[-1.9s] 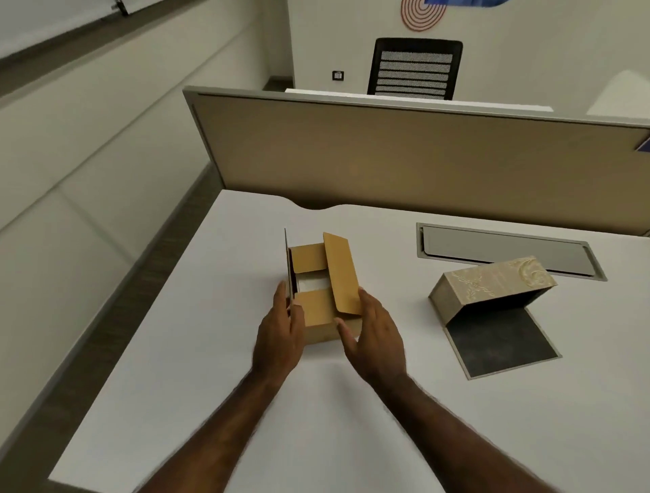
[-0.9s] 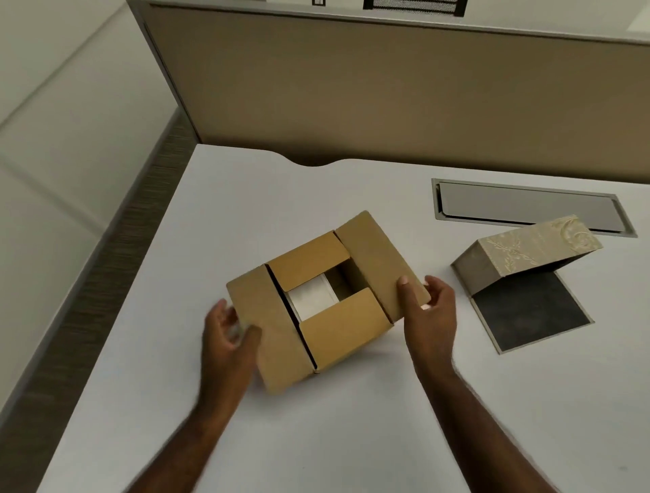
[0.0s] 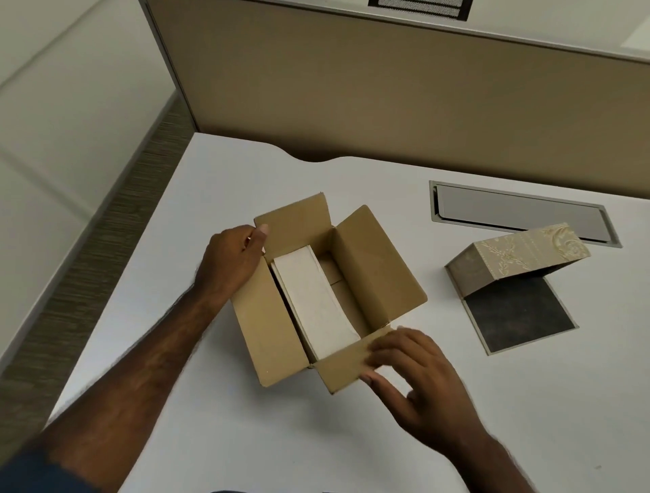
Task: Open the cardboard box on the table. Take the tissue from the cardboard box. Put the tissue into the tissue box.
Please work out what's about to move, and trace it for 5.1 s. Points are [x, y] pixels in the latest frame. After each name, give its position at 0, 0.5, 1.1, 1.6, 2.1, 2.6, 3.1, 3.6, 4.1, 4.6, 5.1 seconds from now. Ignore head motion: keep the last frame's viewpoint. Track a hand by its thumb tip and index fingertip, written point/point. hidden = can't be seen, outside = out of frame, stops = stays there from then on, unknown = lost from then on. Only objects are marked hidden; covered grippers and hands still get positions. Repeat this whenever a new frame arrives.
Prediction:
brown cardboard box: [325, 295] [326, 295] [325, 298] [326, 299] [326, 299] [324, 300] [309, 296] stops
stack of white tissues: [314, 302] [314, 302] [314, 302] [315, 302] [312, 302] [314, 294] [407, 312] [619, 436] [647, 414] [600, 346] [563, 313]
left hand: [263, 226]/[257, 257] [260, 249]/[234, 223] [287, 324]/[279, 292] [284, 324]/[280, 297] [285, 325]/[279, 297] [283, 325]/[273, 295] [307, 274]/[315, 264] [532, 313]/[493, 310] [592, 347]/[550, 338] [547, 318]/[520, 317] [519, 309]/[502, 304]
right hand: [363, 374]/[368, 363] [383, 335]/[386, 314] [298, 293]/[326, 295] [294, 298]/[318, 300] [298, 297]/[313, 293] [302, 284]/[302, 288] [406, 288]/[384, 290] [596, 401]/[554, 401] [632, 399]/[595, 399] outside/[604, 341] [598, 290]/[584, 294]

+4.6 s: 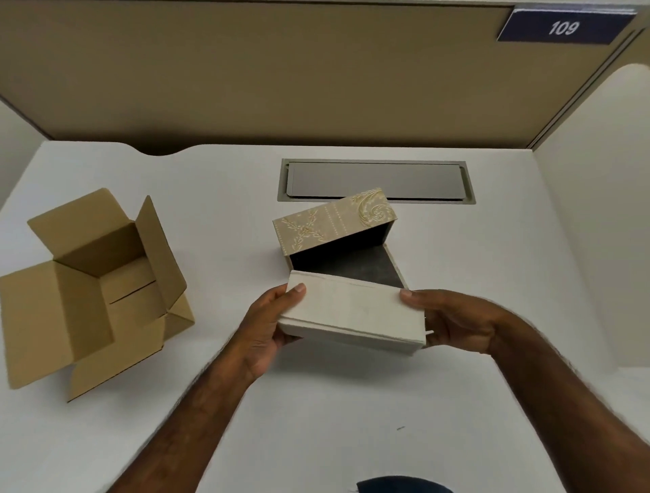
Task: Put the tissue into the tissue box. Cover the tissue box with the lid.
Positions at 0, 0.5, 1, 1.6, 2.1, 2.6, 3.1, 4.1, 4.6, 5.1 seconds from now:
stack of white tissues: [352, 312] [360, 275] [363, 271] [365, 272] [361, 274] [359, 272] [360, 269] [354, 271] [363, 283] [363, 283]
left hand: [305, 290]/[304, 291] [313, 282]/[310, 279] [316, 287]/[317, 282] [317, 282]/[315, 277] [332, 328]/[298, 276] [333, 319]/[297, 263] [328, 320]/[297, 265] [326, 310]/[302, 280] [296, 239]/[265, 220] [303, 255]/[274, 227]
right hand: [403, 302]/[386, 305] [396, 253]/[390, 258] [394, 251]/[389, 258] [391, 270]/[398, 250] [398, 300]/[385, 238] [399, 290]/[381, 241] [393, 296]/[386, 233] [391, 256]/[399, 240] [380, 211]/[391, 183] [374, 234]/[378, 197]

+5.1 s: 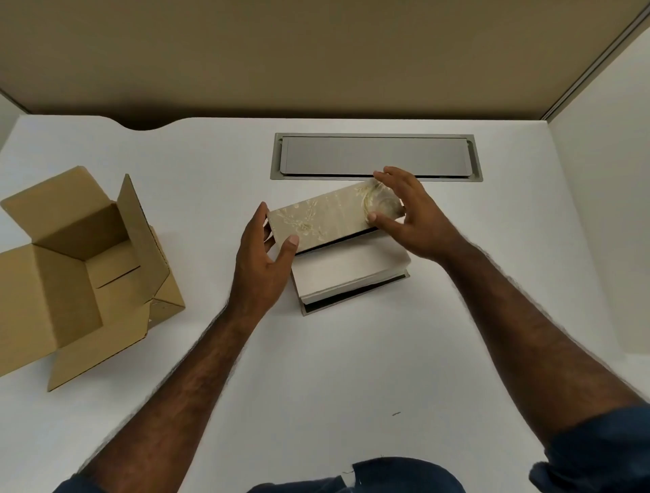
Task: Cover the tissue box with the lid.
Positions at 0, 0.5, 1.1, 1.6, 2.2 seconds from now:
beige patterned tissue box with hinged lid: [336, 219] [346, 247] [344, 248] [346, 249] [346, 253]
left hand: [294, 238]/[263, 207] [314, 295]/[288, 249] [326, 293]/[300, 245] [319, 298]/[306, 253] [309, 300]/[307, 263]
right hand: [371, 215]/[376, 174] [393, 282]/[392, 223] [389, 269]/[388, 221] [388, 272]/[390, 231] [380, 283]/[391, 245]

